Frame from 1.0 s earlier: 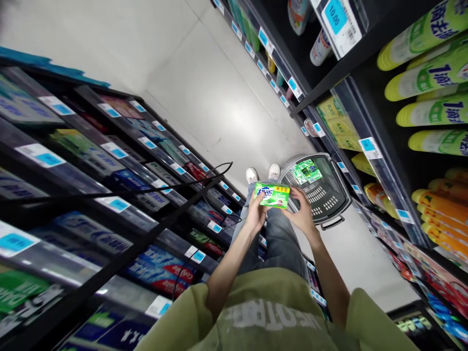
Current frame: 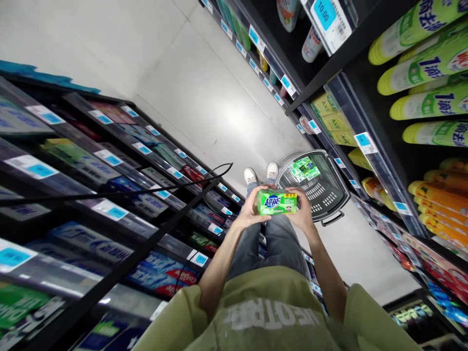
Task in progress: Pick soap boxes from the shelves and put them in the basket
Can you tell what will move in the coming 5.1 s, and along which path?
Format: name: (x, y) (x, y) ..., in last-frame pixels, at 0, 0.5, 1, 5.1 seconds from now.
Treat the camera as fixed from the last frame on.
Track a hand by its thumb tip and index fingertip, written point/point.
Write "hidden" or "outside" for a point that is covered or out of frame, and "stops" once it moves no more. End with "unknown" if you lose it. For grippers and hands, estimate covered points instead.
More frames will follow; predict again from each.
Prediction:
green soap box: (277, 203) (274, 194) (273, 196) (305, 172)
left hand: (273, 217)/(268, 188) (273, 206)/(264, 187) (269, 198)/(261, 186) (279, 210)/(281, 203)
right hand: (279, 205)/(287, 192) (282, 193)/(277, 189) (282, 188)/(272, 192) (302, 172)/(303, 170)

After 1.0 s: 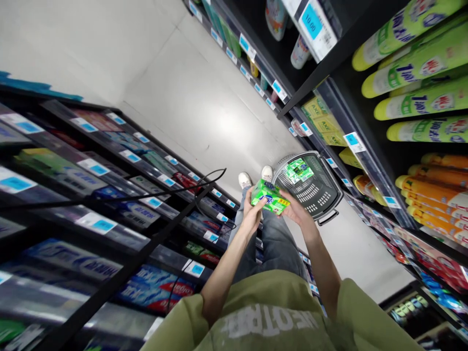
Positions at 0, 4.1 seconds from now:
green soap box: (270, 198) (299, 174)
left hand: (266, 200)/(257, 189) (276, 213)/(278, 205)
right hand: (278, 190)/(268, 195) (296, 174)/(297, 172)

